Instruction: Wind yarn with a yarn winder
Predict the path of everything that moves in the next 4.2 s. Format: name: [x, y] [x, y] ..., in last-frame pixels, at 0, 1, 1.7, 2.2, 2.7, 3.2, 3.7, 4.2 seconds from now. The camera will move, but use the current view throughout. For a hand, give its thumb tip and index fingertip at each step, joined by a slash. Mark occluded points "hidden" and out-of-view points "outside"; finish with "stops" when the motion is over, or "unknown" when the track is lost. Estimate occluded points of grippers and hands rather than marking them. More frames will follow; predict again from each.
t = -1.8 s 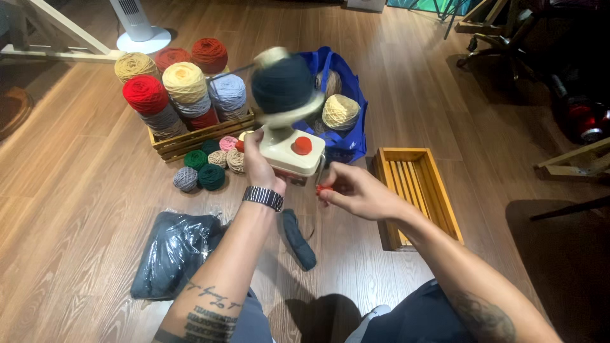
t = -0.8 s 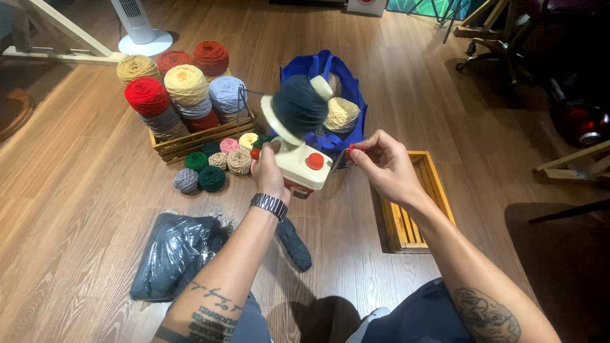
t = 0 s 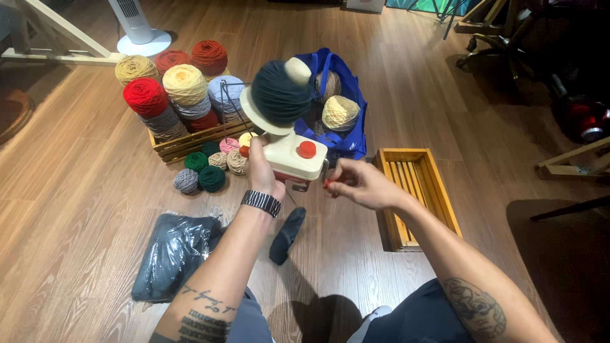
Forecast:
cream and orange yarn winder with dark teal yarn cake: [290, 148] [291, 149] [293, 147] [304, 153] [290, 149] [301, 151] [291, 149] [299, 152]
loose dark teal yarn skein: [287, 235] [283, 240] [296, 260] [286, 283] [268, 289] [263, 295] [261, 278] [262, 279]
left hand: [273, 134]/[274, 133] [270, 133]/[272, 132] [272, 133]/[278, 131] [284, 137]/[287, 139] [270, 133]/[272, 133] [283, 134]/[284, 136] [273, 135]/[275, 134] [281, 136]/[282, 135]
right hand: [327, 189]/[328, 184] [318, 201]/[320, 195] [319, 200]/[321, 190] [355, 140]/[361, 136] [316, 199]/[322, 194] [353, 139]/[356, 138] [316, 199]/[320, 193] [356, 137]/[357, 139]

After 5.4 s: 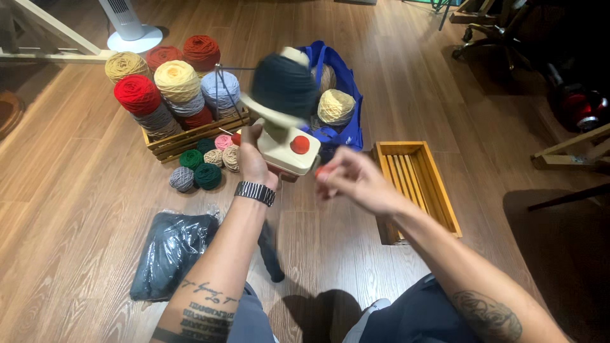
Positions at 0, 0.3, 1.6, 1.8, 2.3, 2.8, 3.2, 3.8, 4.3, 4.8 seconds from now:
loose dark teal yarn skein: [270, 253] [262, 255] [268, 218] [270, 211] [300, 218] [302, 206] [311, 201] [282, 225] [292, 229] [294, 207]
left hand: [262, 126]/[266, 123] [262, 129]/[266, 125] [266, 126]/[269, 124] [261, 127]/[266, 124] [271, 134]/[277, 131] [250, 127]/[260, 123] [271, 135]/[276, 133] [252, 129]/[262, 123] [276, 131]/[279, 130] [268, 123]/[274, 124]
right hand: [320, 175]/[322, 170] [327, 164]/[328, 161] [326, 159]/[328, 155] [308, 189]/[312, 186] [350, 130]/[353, 132] [305, 193]/[310, 186] [347, 129]/[353, 127] [309, 189]/[311, 182] [351, 128]/[354, 128] [332, 158]/[337, 155]

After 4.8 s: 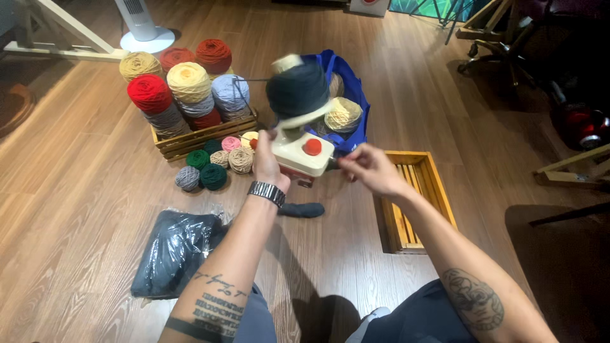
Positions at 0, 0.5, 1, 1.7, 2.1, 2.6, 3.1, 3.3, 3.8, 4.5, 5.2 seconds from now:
loose dark teal yarn skein: [301, 211] [293, 188] [293, 189] [292, 190] [291, 194] [289, 200] [287, 206] [290, 202] [293, 198] [287, 189] [280, 218]
left hand: [280, 127]/[285, 128] [278, 130]/[281, 130] [285, 135]/[287, 136] [277, 128]/[284, 129] [275, 127]/[281, 128] [275, 131]/[280, 128] stops
right hand: [341, 164]/[346, 161] [333, 179]/[334, 175] [357, 144]/[361, 137] [342, 165]/[345, 159] [340, 158]/[344, 152] [336, 175]/[336, 171] [344, 153]/[347, 150] [328, 186]/[328, 180] [342, 161]/[346, 155] [313, 205]/[316, 195] [341, 157]/[342, 153]

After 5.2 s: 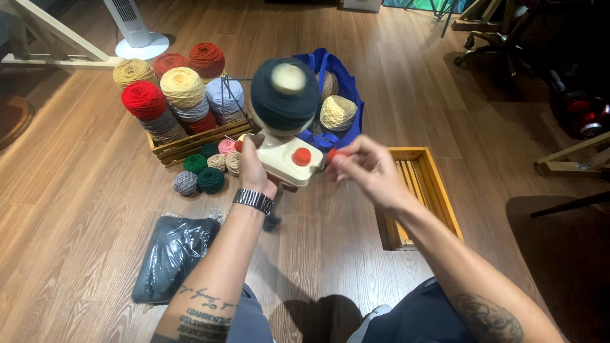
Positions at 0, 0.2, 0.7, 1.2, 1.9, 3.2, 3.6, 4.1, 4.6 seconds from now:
loose dark teal yarn skein: [272, 221] [271, 220] [270, 218] [268, 215] [283, 206] [301, 195] [285, 209] [289, 211] [290, 214]
right hand: [331, 157]/[333, 153] [309, 203]/[310, 198] [333, 162]/[336, 156] [315, 176]/[318, 170] [347, 134]/[352, 132] [323, 167]/[327, 162] [312, 199]/[316, 196] [309, 198]/[316, 189] [315, 195]/[320, 190]

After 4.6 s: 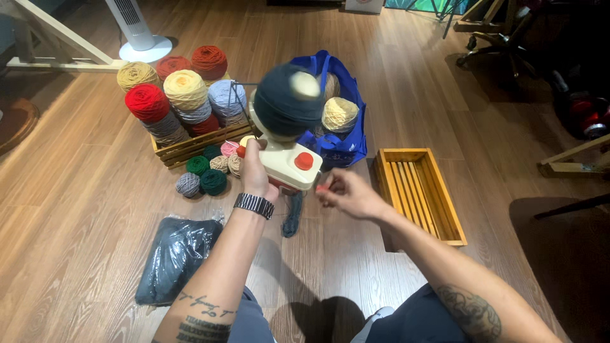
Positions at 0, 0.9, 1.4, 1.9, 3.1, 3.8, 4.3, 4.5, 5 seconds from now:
cream and orange yarn winder with dark teal yarn cake: [287, 157] [289, 161] [287, 160] [290, 161] [305, 171] [308, 188] [304, 173] [305, 174] [311, 179]
loose dark teal yarn skein: [293, 215] [307, 226] stops
left hand: [269, 142]/[271, 141] [269, 146]/[275, 148] [267, 145]/[270, 150] [273, 147]/[276, 150] [287, 148]/[299, 149] [305, 158]/[314, 157] [295, 145]/[296, 151] [295, 149]/[293, 149] [308, 168]/[302, 142]
right hand: [317, 196]/[322, 191] [325, 188]/[327, 186] [309, 209]/[311, 212] [311, 204]/[312, 211] [383, 131]/[381, 130] [419, 142]/[419, 145] [345, 187]/[328, 169] [342, 179]/[321, 177] [348, 137]/[338, 125]

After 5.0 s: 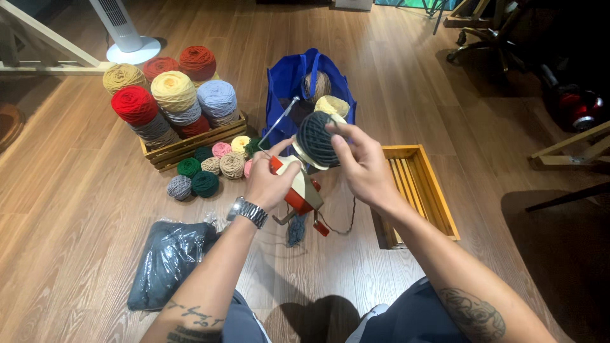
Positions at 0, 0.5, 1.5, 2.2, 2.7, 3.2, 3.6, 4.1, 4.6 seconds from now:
cream and orange yarn winder with dark teal yarn cake: [301, 178] [302, 181] [299, 199] [296, 209] [292, 230] stops
left hand: [297, 167]/[292, 142] [296, 164]/[294, 143] [296, 186]/[307, 173] [295, 186]/[306, 181] [300, 205]/[311, 201] [298, 205]/[314, 199] [300, 208]/[316, 201] stops
right hand: [335, 136]/[326, 123] [334, 170]/[335, 177] [382, 154]/[377, 165] [352, 169]/[342, 162] [339, 177]/[325, 173] [345, 187]/[339, 183] [335, 178]/[324, 171] [356, 189]/[345, 183] [340, 188]/[335, 189]

